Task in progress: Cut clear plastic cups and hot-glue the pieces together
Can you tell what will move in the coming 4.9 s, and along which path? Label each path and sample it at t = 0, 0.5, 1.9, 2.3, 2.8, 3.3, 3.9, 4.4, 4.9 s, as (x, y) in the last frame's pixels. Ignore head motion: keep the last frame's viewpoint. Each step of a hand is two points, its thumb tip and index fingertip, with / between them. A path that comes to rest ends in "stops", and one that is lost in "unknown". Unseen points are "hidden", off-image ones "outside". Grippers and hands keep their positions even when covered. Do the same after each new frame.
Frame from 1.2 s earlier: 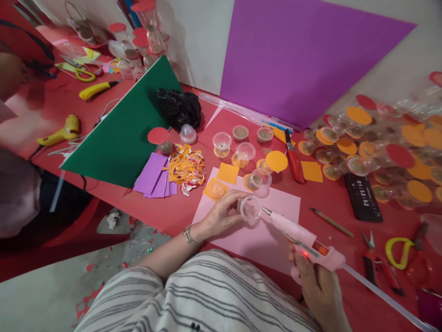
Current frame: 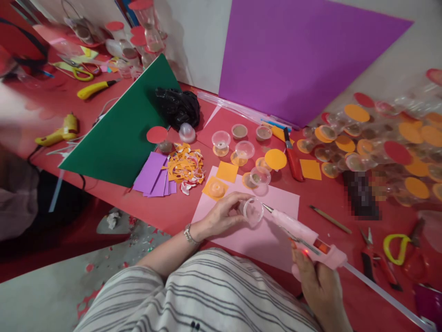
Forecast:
pink hot glue gun: (312, 245) (311, 244) (312, 243) (321, 238) (306, 221) stops
orange paper square: (310, 169) (310, 169) (310, 169) (310, 169) (310, 169) (310, 169) (310, 169) (310, 165) (321, 169)
right hand: (295, 253)/(288, 250) (295, 252)/(289, 252) (294, 251)/(289, 251) (310, 245)/(295, 246) (300, 227)/(296, 229) (303, 245)/(298, 236) (321, 180)/(319, 175) (301, 173)/(317, 166) (328, 173)/(324, 175)

